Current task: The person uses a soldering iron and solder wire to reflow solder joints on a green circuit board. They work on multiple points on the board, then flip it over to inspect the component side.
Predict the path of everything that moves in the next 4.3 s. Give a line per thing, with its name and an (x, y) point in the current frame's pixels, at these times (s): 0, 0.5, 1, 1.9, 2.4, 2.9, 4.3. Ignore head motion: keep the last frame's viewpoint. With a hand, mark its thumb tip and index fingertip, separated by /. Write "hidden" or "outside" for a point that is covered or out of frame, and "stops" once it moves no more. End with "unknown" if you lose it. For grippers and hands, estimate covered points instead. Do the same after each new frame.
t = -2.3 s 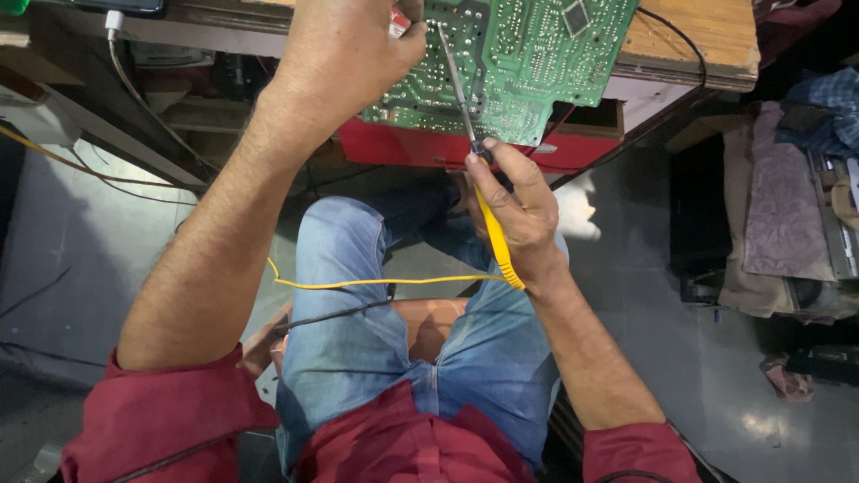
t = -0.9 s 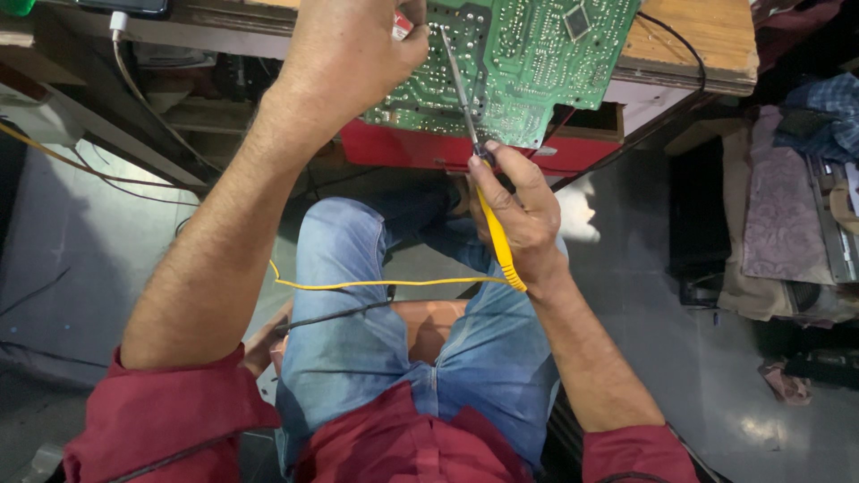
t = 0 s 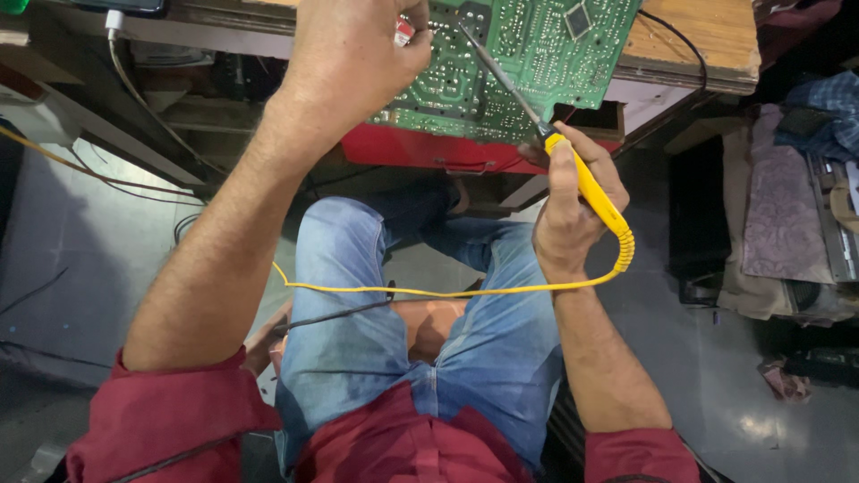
yellow soldering iron: (560, 145) (587, 141) (559, 141) (532, 145) stops
right hand: (566, 148)/(558, 129) (601, 139)/(583, 125) (569, 138)/(553, 125) (533, 147)/(537, 128) (525, 151)/(535, 127) stops

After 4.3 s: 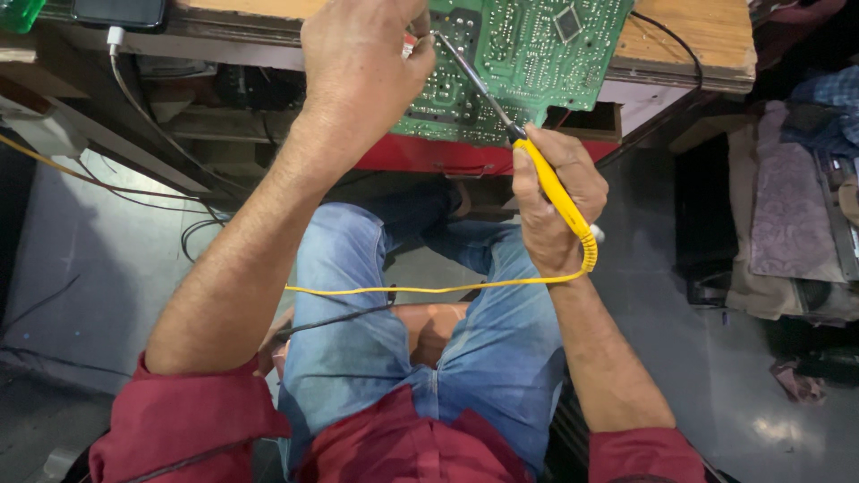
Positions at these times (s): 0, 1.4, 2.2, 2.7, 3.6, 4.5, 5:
small red and white pack of solder wire: (407, 47) (402, 43) (393, 39) stops
left hand: (424, 38)/(416, 29) (422, 43)/(415, 28) (405, 38)/(400, 27) (400, 41)/(397, 32) stops

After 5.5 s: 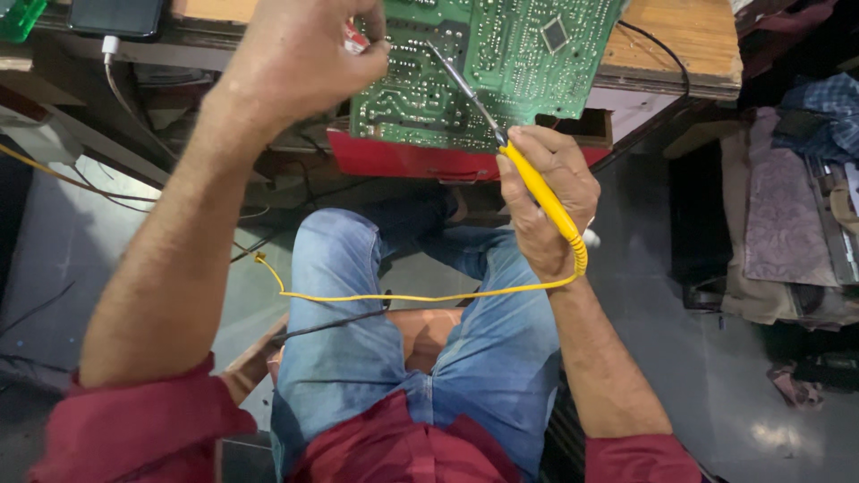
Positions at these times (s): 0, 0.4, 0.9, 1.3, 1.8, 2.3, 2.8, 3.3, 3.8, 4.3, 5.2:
yellow soldering iron: (509, 152) (517, 151) (520, 150) (538, 141) (571, 135) (570, 116) (557, 107) (563, 105) (554, 126) (539, 136) (538, 122)
green circuit board: (483, 63) (481, 63) (483, 62) (485, 63) (484, 54) (484, 47) (478, 40) (477, 40) (480, 28) (481, 24) (481, 7)
small red and white pack of solder wire: (356, 38) (337, 21) (337, 24) (340, 27) (342, 37) (344, 20) (350, 5) (359, 4) (369, 32) (377, 35) (371, 43)
left hand: (371, 54)/(363, 46) (362, 42)/(358, 27) (371, 45)/(368, 34) (371, 54)/(366, 51) (380, 59)/(366, 56) (380, 42)/(367, 37) (379, 31)/(368, 20) (383, 29)/(377, 16) (395, 38)/(379, 28) (396, 38)/(381, 32) (394, 45)/(383, 32)
right hand: (503, 160)/(514, 135) (509, 159)/(519, 133) (512, 160)/(522, 132) (531, 154)/(543, 125) (575, 139)/(576, 117) (577, 120)/(572, 101) (566, 110)/(560, 92) (571, 108)/(564, 91) (564, 128)/(559, 108) (546, 142)/(548, 116) (539, 130)/(554, 103)

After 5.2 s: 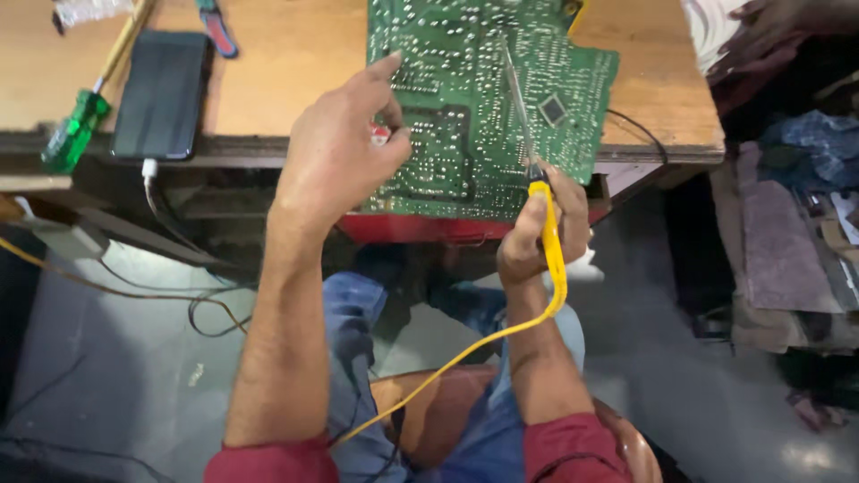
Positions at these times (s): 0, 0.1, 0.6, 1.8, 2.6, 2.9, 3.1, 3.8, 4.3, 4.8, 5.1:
yellow soldering iron: (538, 189) (540, 170) (536, 169) (538, 176) (524, 172) (521, 171) (522, 170) (531, 172) (535, 173) (535, 175) (550, 174)
small red and white pack of solder wire: (380, 133) (379, 135) (382, 119) (404, 95) (398, 101) (403, 105) (406, 106) (414, 103) (398, 103) (397, 103) (387, 102)
left hand: (401, 133)/(390, 122) (401, 132)/(390, 124) (404, 111)/(393, 104) (429, 85)/(420, 80) (421, 92)/(416, 86) (424, 100)/(419, 95) (428, 99)/(422, 95) (436, 95)/(430, 92) (421, 95)/(413, 90) (420, 96)/(414, 92) (410, 93)/(405, 90)
right hand: (540, 197)/(551, 172) (542, 179)/(551, 155) (542, 176)/(543, 151) (540, 183)/(550, 159) (527, 178)/(537, 154) (522, 177)/(533, 152) (522, 176)/(533, 152) (533, 179)/(541, 154) (534, 181)/(544, 155) (536, 182)/(547, 158) (552, 183)/(558, 155)

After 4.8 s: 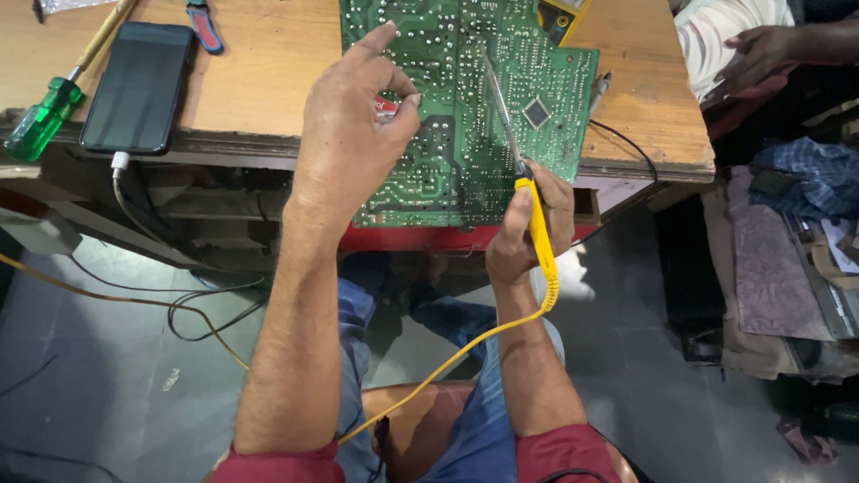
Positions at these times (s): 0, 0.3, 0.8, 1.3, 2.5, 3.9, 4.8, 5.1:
yellow soldering iron: (525, 186) (540, 186) (543, 186) (546, 186) (552, 184) (525, 172) outside outside
green circuit board: (464, 105) (465, 105) (465, 106) (471, 109) (471, 101) (474, 89) (484, 95) (490, 96)
small red and white pack of solder wire: (387, 107) (376, 106) (292, 79) (289, 91) (330, 102) (486, 214) hidden hidden
left hand: (410, 101)/(404, 97) (400, 97)/(395, 94) (326, 40)/(326, 48) (313, 45)/(314, 54) (362, 75)/(363, 69) (522, 214)/(494, 202) outside outside
right hand: (525, 193)/(537, 170) (541, 195)/(548, 167) (549, 193)/(553, 166) (551, 191)/(556, 165) (556, 191)/(559, 164) (522, 180)/(551, 163) (542, 171)/(563, 154) (547, 176)/(571, 158)

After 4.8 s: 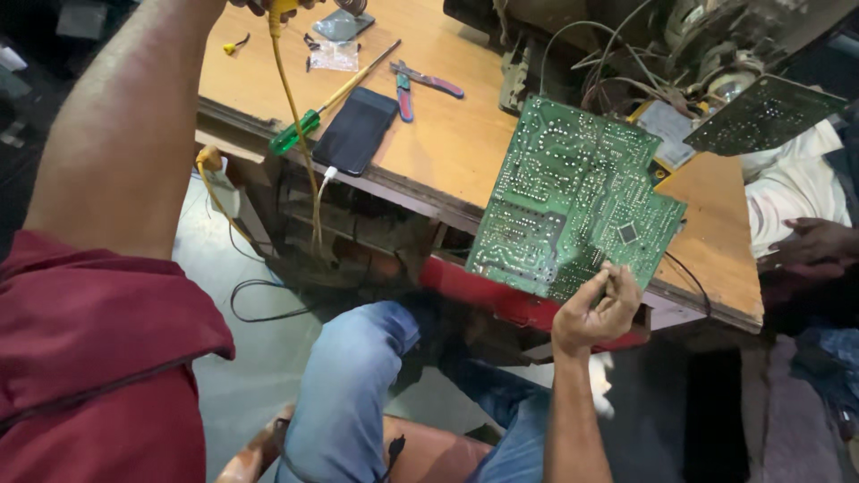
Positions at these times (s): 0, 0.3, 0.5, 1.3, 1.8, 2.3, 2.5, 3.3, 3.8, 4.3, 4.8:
yellow soldering iron: (278, 11) (295, 10) (312, 23) hidden hidden hidden hidden hidden hidden hidden hidden
green circuit board: (574, 201) (579, 203) (576, 206) (565, 198) (560, 196) (558, 196) (555, 196) (538, 209) (501, 235) (494, 211) (446, 220)
left hand: (349, 42)/(334, 39) (362, 41)/(350, 42) (371, 49)/(362, 50) (437, 138)/(421, 117) (419, 125)/(419, 109) (486, 137)/(485, 129) (491, 135)/(490, 126) (474, 147)/(473, 128) (413, 124)/(405, 148) (403, 93)/(431, 112) (299, 370)/(323, 345)
right hand: (605, 275)/(629, 267) (608, 281)/(634, 273) (610, 281)/(634, 274) (593, 273)/(615, 262) (586, 270)/(604, 257) (582, 269)/(596, 254) (579, 268)/(590, 253) (604, 283)/(617, 273) (582, 347)/(607, 343) (573, 354)/(590, 350) (509, 356)/(539, 355)

